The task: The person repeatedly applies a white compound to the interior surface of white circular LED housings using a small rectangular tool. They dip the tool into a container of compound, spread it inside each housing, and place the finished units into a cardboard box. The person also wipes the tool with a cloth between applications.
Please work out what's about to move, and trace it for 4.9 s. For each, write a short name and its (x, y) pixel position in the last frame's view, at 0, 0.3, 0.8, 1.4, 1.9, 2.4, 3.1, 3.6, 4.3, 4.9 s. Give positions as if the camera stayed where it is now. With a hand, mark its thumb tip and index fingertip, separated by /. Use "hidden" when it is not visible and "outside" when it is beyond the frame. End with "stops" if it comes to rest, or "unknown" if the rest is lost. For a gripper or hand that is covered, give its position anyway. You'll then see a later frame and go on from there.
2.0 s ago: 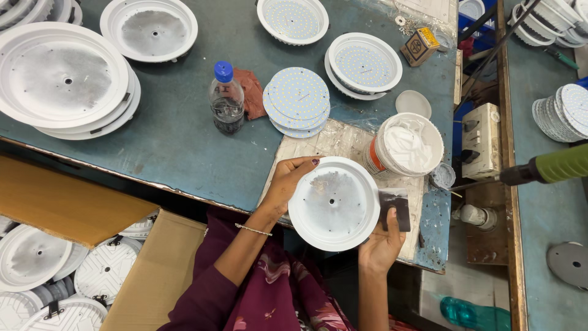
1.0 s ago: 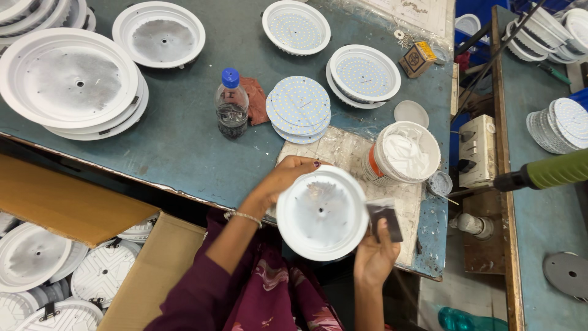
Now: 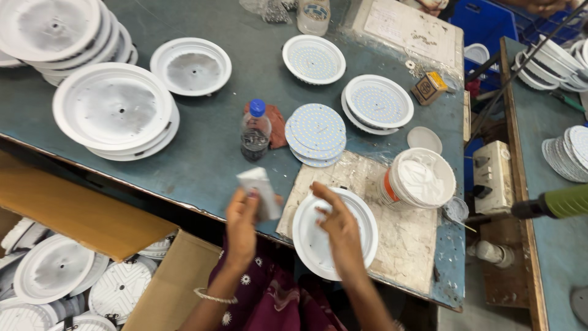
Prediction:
small rectangular metal scraper: (259, 194) (228, 181) (231, 182) (233, 185) (231, 184) (231, 183) (232, 184) (229, 185) (235, 180) (260, 192)
reddish-brown cloth: (274, 125) (267, 122) (281, 103) (282, 100) (287, 117) (243, 108) (246, 96) (294, 127) (281, 57) (320, 129)
clear plastic bottle with blue cap: (256, 131) (256, 131) (256, 131) (256, 131) (256, 131) (256, 131) (250, 132) (279, 79) (249, 107) (236, 95)
left hand: (254, 195)/(265, 190) (222, 181)/(230, 171) (224, 180)/(235, 180) (226, 183)/(237, 184) (225, 183)/(236, 183) (225, 182)/(235, 180) (225, 183)/(236, 184) (223, 184)/(235, 188) (230, 181)/(221, 167) (274, 206)/(274, 192)
right hand: (324, 222)/(319, 189) (272, 132)/(277, 131) (288, 106)/(289, 105) (303, 89)/(298, 91) (288, 91)/(285, 84) (250, 117)/(247, 93) (250, 110)/(258, 100) (310, 84)/(307, 81) (269, 80)/(281, 84) (359, 125)/(345, 121)

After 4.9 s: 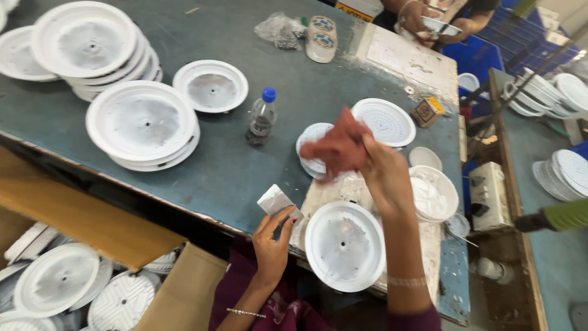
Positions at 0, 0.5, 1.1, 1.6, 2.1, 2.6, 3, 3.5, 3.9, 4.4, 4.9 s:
small rectangular metal scraper: (279, 206) (293, 205) (302, 203) (301, 202) (301, 202) (300, 203) (296, 201) (299, 201) (297, 201) (298, 201) (296, 196)
reddish-brown cloth: (338, 147) (399, 276) (381, 236) (378, 234) (375, 229) (371, 226) (376, 234) (364, 220) (374, 233) (363, 219) (365, 229)
left hand: (292, 220)/(292, 206) (310, 221)/(306, 202) (318, 222)/(315, 199) (317, 222)/(314, 199) (318, 220)/(314, 198) (317, 222)/(313, 199) (316, 220)/(309, 196) (314, 221)/(311, 198) (315, 219)/(308, 195) (314, 221)/(310, 197) (313, 217)/(307, 193)
right hand: (374, 144)/(360, 139) (462, 278)/(452, 267) (361, 219)/(365, 213) (365, 220)/(368, 214) (363, 217)/(365, 210) (356, 214)/(357, 206) (368, 225)/(371, 220) (350, 213)/(347, 203) (366, 226)/(368, 218) (351, 214)/(350, 205) (363, 223)/(363, 218)

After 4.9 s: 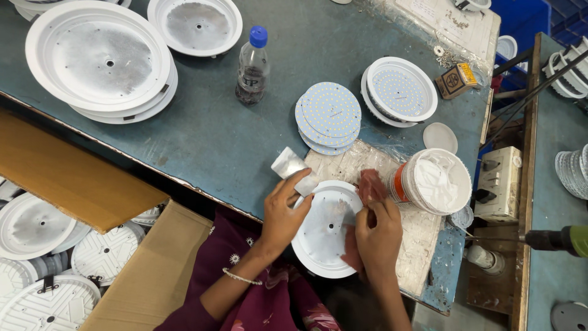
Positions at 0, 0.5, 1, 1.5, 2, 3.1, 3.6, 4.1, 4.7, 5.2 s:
white round LED housing: (331, 228) (321, 227) (316, 228) (317, 231) (320, 228) (319, 233) (325, 228) stops
small rectangular metal scraper: (295, 171) (333, 160) (340, 167) (338, 166) (335, 164) (337, 168) (263, 153) (146, 162) (244, 173) (271, 188)
reddish-brown cloth: (367, 216) (361, 230) (361, 217) (360, 233) (364, 232) (381, 241) (361, 236) (292, 134) (281, 136) (281, 136)
left hand: (312, 196)/(308, 169) (328, 189)/(341, 162) (342, 195)/(348, 166) (342, 195)/(345, 166) (344, 193)/(343, 163) (345, 197)/(347, 168) (287, 185)/(280, 150) (198, 187)/(168, 149) (271, 205)/(261, 168) (290, 221)/(286, 186)
right hand: (365, 210)/(367, 204) (362, 230)/(366, 224) (354, 213)/(359, 203) (360, 228)/(364, 219) (362, 239)/(365, 233) (405, 250)/(403, 242) (386, 226)/(386, 213) (231, 210)/(245, 155) (304, 260)/(306, 249) (301, 249)/(300, 247)

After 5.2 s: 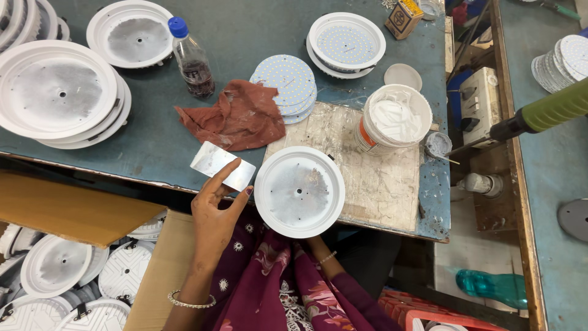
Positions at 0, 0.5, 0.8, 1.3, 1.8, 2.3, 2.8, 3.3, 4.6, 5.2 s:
white round LED housing: (300, 192) (300, 192) (300, 192) (300, 192) (300, 192) (300, 192) (297, 200) (322, 188) (321, 183) (319, 184)
small rectangular metal scraper: (223, 166) (304, 220) (366, 206) (397, 188) (425, 187) (397, 114) (409, 116) (415, 107) (371, 153) (331, 189)
left hand: (251, 192)/(238, 161) (319, 226)/(320, 219) (363, 256)/(360, 241) (308, 224)/(306, 222) (299, 206)/(298, 209) (253, 230)/(253, 243) (279, 170)/(270, 170) (301, 161)/(301, 151) (301, 158)/(307, 146) (297, 158)/(304, 148)
right hand: (294, 226)/(295, 225) (367, 255)/(353, 247) (376, 217)/(361, 211) (400, 194)/(401, 189) (424, 187)/(430, 189) (399, 113)/(396, 106) (413, 117)/(410, 108) (411, 106)/(418, 87) (383, 164)/(375, 148) (334, 208)/(327, 189)

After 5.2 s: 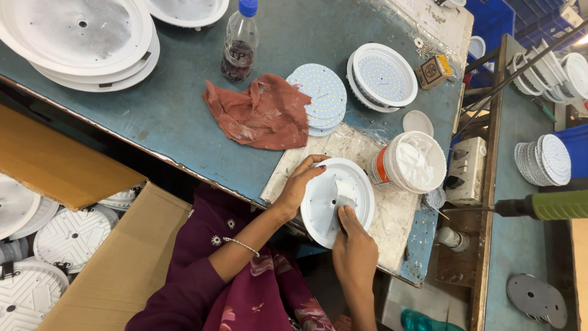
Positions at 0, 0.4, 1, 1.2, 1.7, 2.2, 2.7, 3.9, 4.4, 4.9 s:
small rectangular metal scraper: (345, 210) (347, 227) (432, 169) (423, 165) (447, 162) (385, 198) (344, 222) (329, 195) (350, 231) (350, 211)
right hand: (344, 229)/(341, 208) (352, 240)/(348, 219) (429, 169)/(418, 147) (421, 164)/(416, 145) (445, 157)/(461, 147) (390, 213)/(388, 193) (338, 233)/(346, 216) (327, 199)/(320, 182) (363, 238)/(340, 226) (353, 221)/(352, 209)

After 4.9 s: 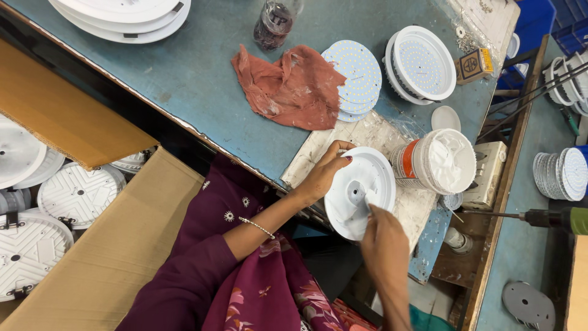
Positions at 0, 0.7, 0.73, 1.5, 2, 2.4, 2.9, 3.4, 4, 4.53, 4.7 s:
small rectangular metal scraper: (370, 206) (375, 197) (374, 199) (374, 209) (359, 174) (361, 226) (355, 229) (366, 205) (359, 224) (349, 217) (358, 235)
right hand: (372, 217)/(372, 204) (379, 199)/(374, 184) (378, 205)/(372, 189) (374, 208)/(375, 196) (357, 177)/(358, 169) (366, 228)/(348, 207) (357, 234)/(347, 211) (370, 214)/(365, 194) (354, 225)/(356, 209) (361, 226)/(338, 203) (371, 243)/(345, 222)

